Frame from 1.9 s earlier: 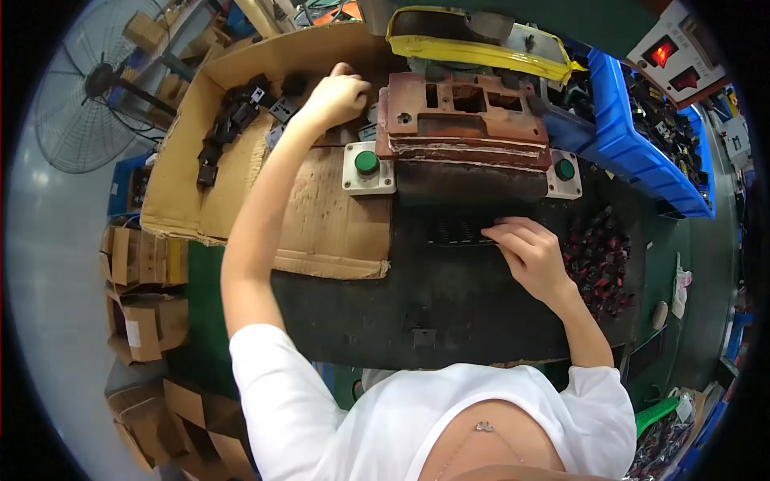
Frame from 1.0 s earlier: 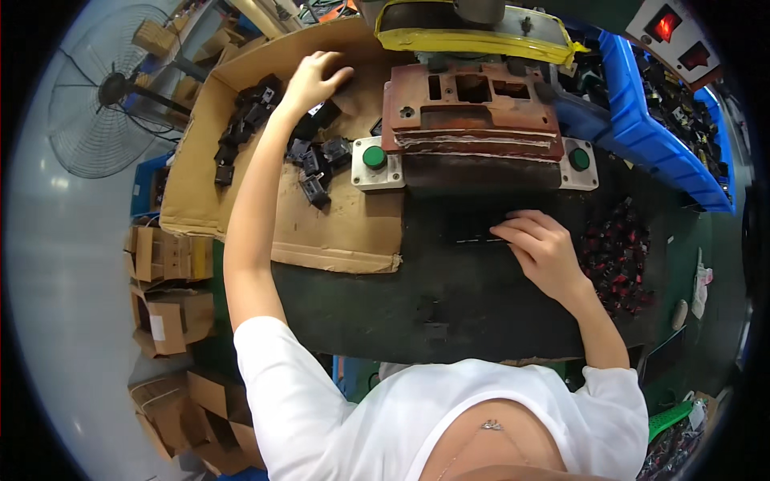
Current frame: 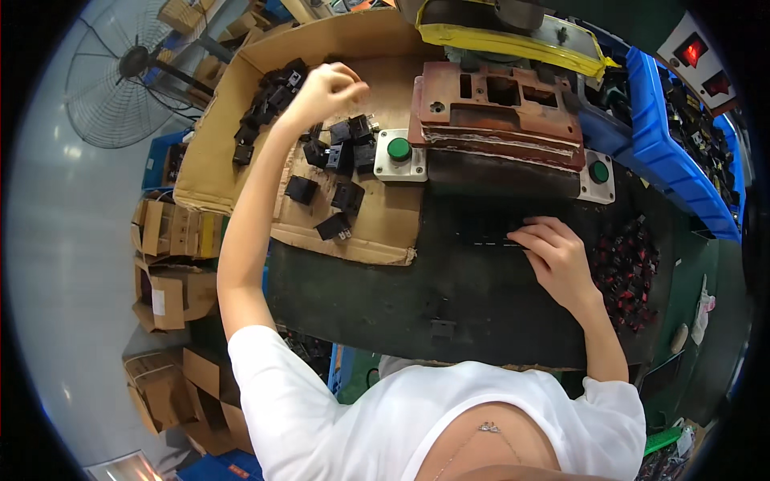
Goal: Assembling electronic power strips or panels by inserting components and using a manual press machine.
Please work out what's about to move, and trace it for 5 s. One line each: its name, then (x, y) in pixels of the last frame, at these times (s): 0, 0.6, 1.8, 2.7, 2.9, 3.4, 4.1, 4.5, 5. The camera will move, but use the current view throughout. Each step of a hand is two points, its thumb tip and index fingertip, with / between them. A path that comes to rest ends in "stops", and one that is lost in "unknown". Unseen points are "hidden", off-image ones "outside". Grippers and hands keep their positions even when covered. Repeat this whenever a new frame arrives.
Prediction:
black inverter faceplate: (496, 227) (498, 227) (496, 229) (493, 225) (490, 225) (492, 226) (501, 225) (496, 222) (505, 173)
pile of black sockets: (319, 132) (321, 135) (323, 130) (316, 129) (318, 127) (316, 127) (330, 128) (329, 153) (334, 157)
left hand: (362, 89)/(355, 92) (334, 64)/(324, 66) (282, 54)/(294, 64) (226, 118)/(238, 113) (234, 106)/(239, 100) (244, 78)/(250, 77) (286, 87)/(282, 86) (301, 106)/(293, 100) (329, 123)/(327, 104)
right hand: (530, 248)/(517, 235) (533, 249)/(518, 235) (537, 253)/(519, 239) (533, 249)/(517, 238) (530, 250)/(514, 238) (532, 252)/(514, 239) (534, 248)/(517, 235) (528, 245)/(512, 231) (549, 194)/(536, 179)

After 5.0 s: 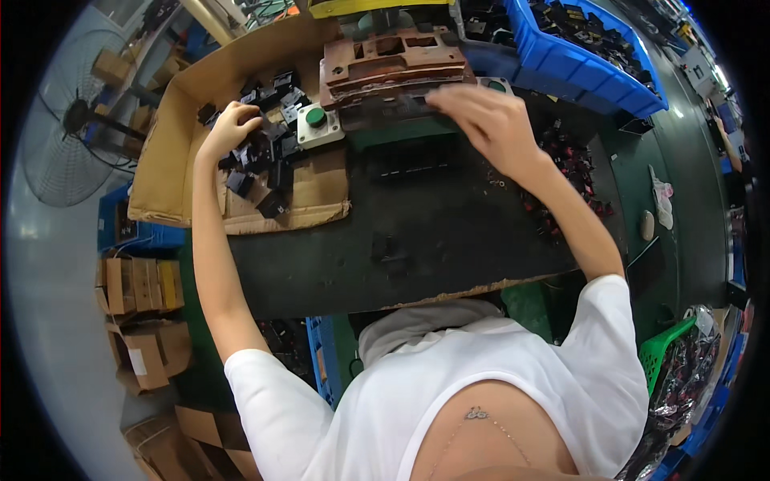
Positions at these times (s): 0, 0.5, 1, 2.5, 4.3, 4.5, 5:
black inverter faceplate: (409, 105) (381, 49) (383, 48) hidden (393, 50) stops
large black universal socket: hidden (257, 122) (325, 46) hidden (391, 48) stops
small black two-pin socket: (383, 247) (383, 247) (383, 247) (383, 247) (349, 47) (349, 47) (364, 51)
pile of black sockets: (265, 130) (248, 115) stops
left hand: (260, 123)/(256, 108) (261, 133)/(257, 106) (317, 63)/(313, 31) (381, 261)/(377, 218) (354, 59)/(350, 43) (357, 57)/(354, 42) (358, 59)/(357, 45)
right hand: (454, 113)/(436, 100) (401, 50)/(400, 42) (415, 60)/(412, 43) (522, 136)/(536, 133) (450, 48)/(454, 40) (447, 45)/(452, 36) (439, 46)/(441, 35)

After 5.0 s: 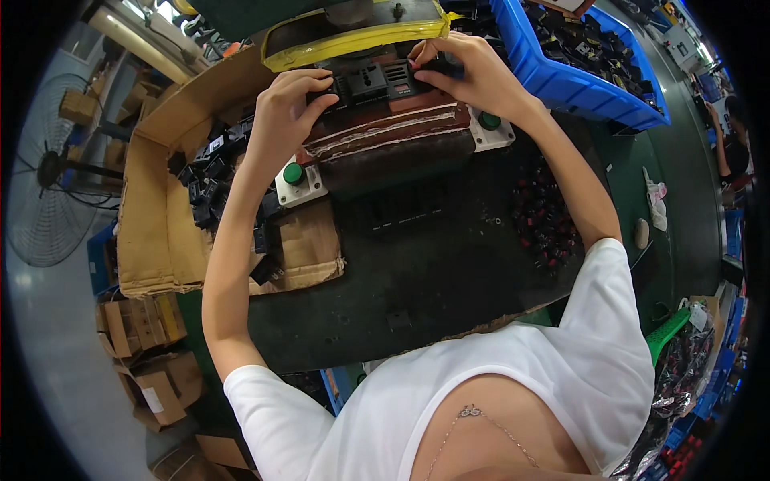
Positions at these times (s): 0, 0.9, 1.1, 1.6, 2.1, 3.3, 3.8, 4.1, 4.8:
black inverter faceplate: (371, 83) (371, 83) (371, 83) (371, 83) hidden (354, 77) (377, 202) (379, 196) (391, 217)
large black universal socket: (366, 79) (366, 79) (366, 79) (366, 79) hidden (355, 75) (362, 194) (366, 191) (380, 205)
small black two-pin socket: (336, 89) (332, 95) (332, 95) (332, 95) hidden (320, 84) (324, 132) (327, 161) (336, 223)
red rocker switch: (414, 64) (416, 67) (416, 73) (416, 73) hidden hidden hidden hidden (436, 199)
left hand: (330, 97)/(326, 80) (286, 175)/(280, 169) (291, 186)/(285, 177) (300, 184)/(300, 176) (286, 196)/(283, 178) (270, 203)/(266, 186) (347, 222)/(338, 220) (337, 221)/(335, 223) (338, 231)/(338, 233)
right hand: (421, 73)/(424, 59) (428, 67)/(426, 56) (474, 87)/(481, 82) (491, 120)/(499, 115) (485, 118)/(495, 115) (369, 101)/(347, 58) (429, 192)/(426, 150) (435, 195)/(431, 173) (446, 202)/(446, 189)

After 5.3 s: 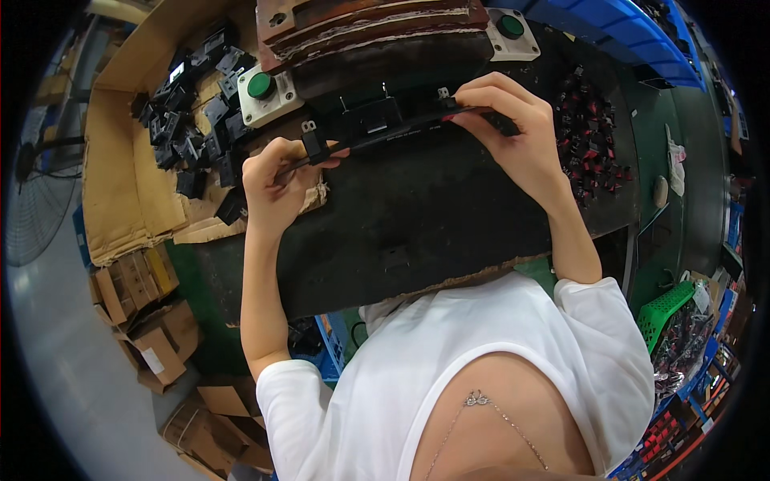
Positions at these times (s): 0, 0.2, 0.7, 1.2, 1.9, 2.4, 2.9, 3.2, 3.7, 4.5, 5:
black inverter faceplate: (385, 132) (387, 133) (383, 129) (372, 117) (219, 247) (187, 404) hidden hidden hidden hidden hidden
black inverter faceplate: (396, 124) (396, 124) (396, 124) (396, 124) (396, 124) (396, 124) (391, 122) (402, 110) (391, 91) outside outside
large black universal socket: (372, 118) (371, 118) (381, 120) (373, 107) (212, 247) (181, 408) hidden hidden hidden hidden hidden
large black universal socket: (191, 183) (191, 183) (191, 183) (191, 183) (191, 183) (191, 183) (191, 183) (191, 183) (157, 185) (132, 155) outside
small black two-pin socket: (314, 143) (314, 143) (325, 131) (316, 111) (178, 283) (195, 430) hidden hidden hidden hidden hidden
red rocker switch: (446, 108) (447, 109) (451, 109) (445, 105) (275, 188) (166, 378) hidden hidden hidden hidden hidden
left hand: (310, 159)/(321, 149) (307, 161)/(320, 149) (234, 163)/(328, 169) (206, 156)/(313, 142) (227, 282)/(268, 275) (193, 416)/(203, 395) (188, 390)/(182, 373) (204, 206)/(173, 199) (159, 192)/(152, 181) (145, 157)/(123, 140) outside

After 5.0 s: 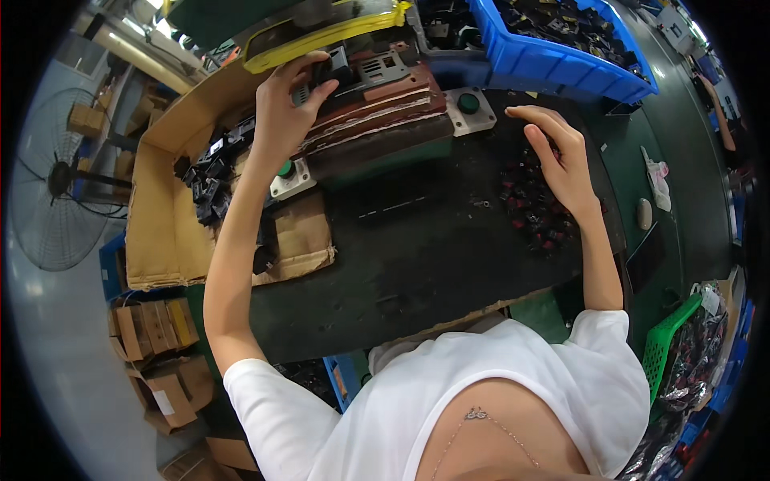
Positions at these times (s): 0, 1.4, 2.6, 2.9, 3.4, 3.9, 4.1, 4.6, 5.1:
small black two-pin socket: (391, 307) (366, 279) (293, 109) (311, 83) (311, 85) (315, 87) stops
red rocker switch: hidden hidden (473, 103) (415, 69) (404, 55) (393, 59) stops
left hand: (334, 82)/(323, 56) (379, 276)/(366, 274) (295, 121)/(285, 107) (309, 92)/(300, 81) (312, 94)/(302, 82) (306, 94)/(306, 85) (308, 95)/(305, 86) (274, 168)/(268, 161) (285, 170)/(280, 158)
right hand: (529, 125)/(516, 111) (540, 131)/(530, 119) (487, 113)/(463, 93) (423, 72)/(412, 50) (406, 57)/(404, 44) (394, 65)/(395, 53) (395, 65)/(393, 52) (473, 99)/(478, 92) (475, 110)/(482, 105)

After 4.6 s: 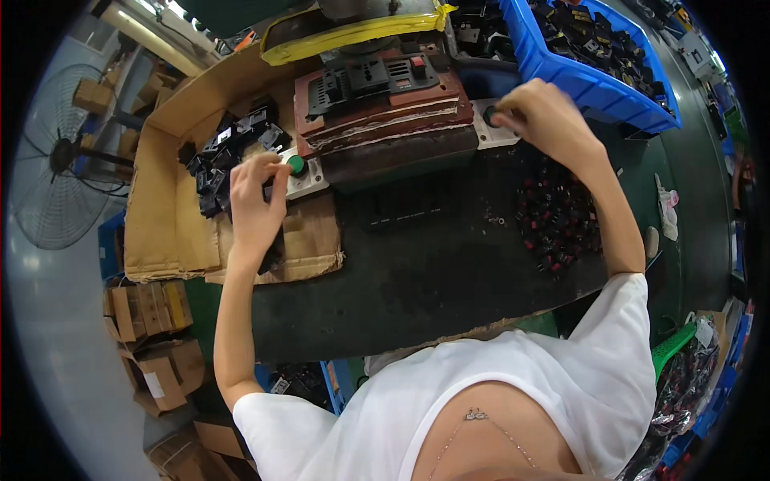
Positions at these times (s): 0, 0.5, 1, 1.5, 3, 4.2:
black inverter faceplate: (371, 83) (371, 83) (371, 83) (371, 83) (387, 236) (395, 221)
large black universal socket: (367, 76) (367, 76) (367, 76) (367, 76) (384, 227) (385, 210)
small black two-pin socket: (334, 85) (334, 85) (334, 85) (334, 85) hidden (339, 230)
red rocker switch: (417, 64) (417, 64) (417, 64) (417, 64) hidden (444, 202)
left hand: (285, 166)/(278, 159) (296, 169)/(291, 157) (291, 170)/(290, 155) (317, 202)/(311, 180) (383, 244)/(368, 237) (340, 240)/(337, 230)
right hand: (498, 112)/(503, 105) (498, 122)/(505, 119) (494, 122)/(505, 122) (437, 102)/(443, 93) (407, 239)/(407, 218) (451, 210)/(452, 194)

